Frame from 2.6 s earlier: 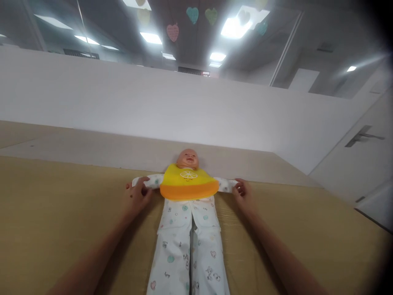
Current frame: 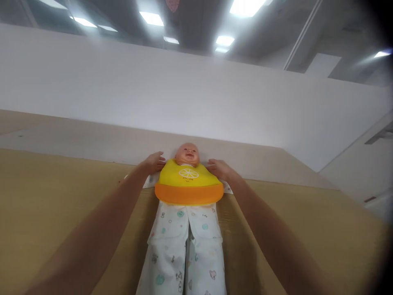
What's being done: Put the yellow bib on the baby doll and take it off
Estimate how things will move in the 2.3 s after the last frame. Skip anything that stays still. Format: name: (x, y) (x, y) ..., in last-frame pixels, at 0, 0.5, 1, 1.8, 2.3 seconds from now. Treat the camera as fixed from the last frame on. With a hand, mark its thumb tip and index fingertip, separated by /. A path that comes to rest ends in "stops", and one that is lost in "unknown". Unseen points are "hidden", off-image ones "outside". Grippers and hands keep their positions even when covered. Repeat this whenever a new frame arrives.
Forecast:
baby doll in white patterned pajamas: (187, 212) (188, 213) (188, 223) (191, 235) (194, 258)
yellow bib with orange pocket: (189, 182) (189, 183) (187, 189) (187, 280) (145, 267)
right hand: (208, 160)/(207, 163) (199, 152)/(193, 160) (204, 151)/(195, 155) (221, 207)/(210, 196) (231, 247)/(218, 222)

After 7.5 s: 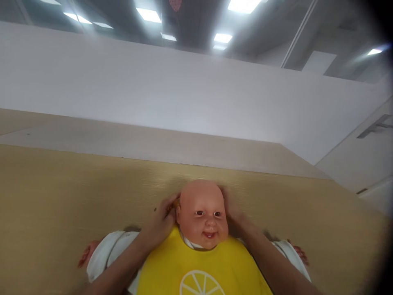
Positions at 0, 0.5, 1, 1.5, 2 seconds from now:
left hand: (175, 209)/(185, 195) (178, 208)/(186, 199) (178, 210)/(186, 205) (179, 210)/(185, 207) (171, 207)/(168, 189)

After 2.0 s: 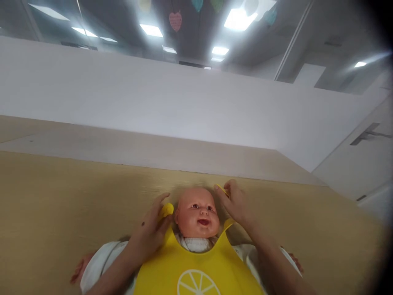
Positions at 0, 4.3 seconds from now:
baby doll in white patterned pajamas: (197, 240) (211, 278)
yellow bib with orange pocket: (198, 277) (314, 233)
left hand: (170, 214)/(167, 196) (175, 293)/(177, 252)
right hand: (217, 186)/(224, 190) (215, 198)/(206, 203)

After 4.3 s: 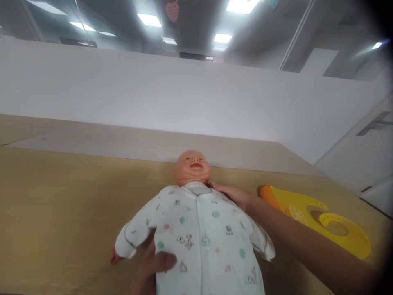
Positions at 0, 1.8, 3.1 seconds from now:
baby doll in white patterned pajamas: (204, 250) hidden (192, 186)

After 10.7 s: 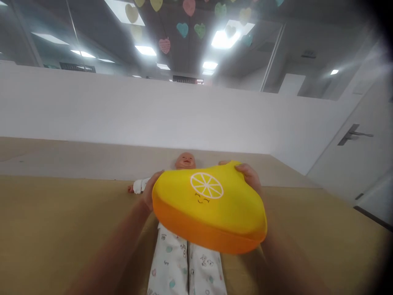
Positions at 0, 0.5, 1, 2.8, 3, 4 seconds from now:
baby doll in white patterned pajamas: (187, 250) (187, 250) (187, 250) (187, 205) (186, 209) (186, 218)
yellow bib with orange pocket: (209, 202) (201, 179) (188, 181) (186, 182) (186, 185) (187, 191)
right hand: (234, 166)/(223, 164) (221, 152)/(210, 145) (206, 157)/(199, 146) (198, 158)/(196, 162) (199, 157)/(196, 160) (193, 160)/(193, 164)

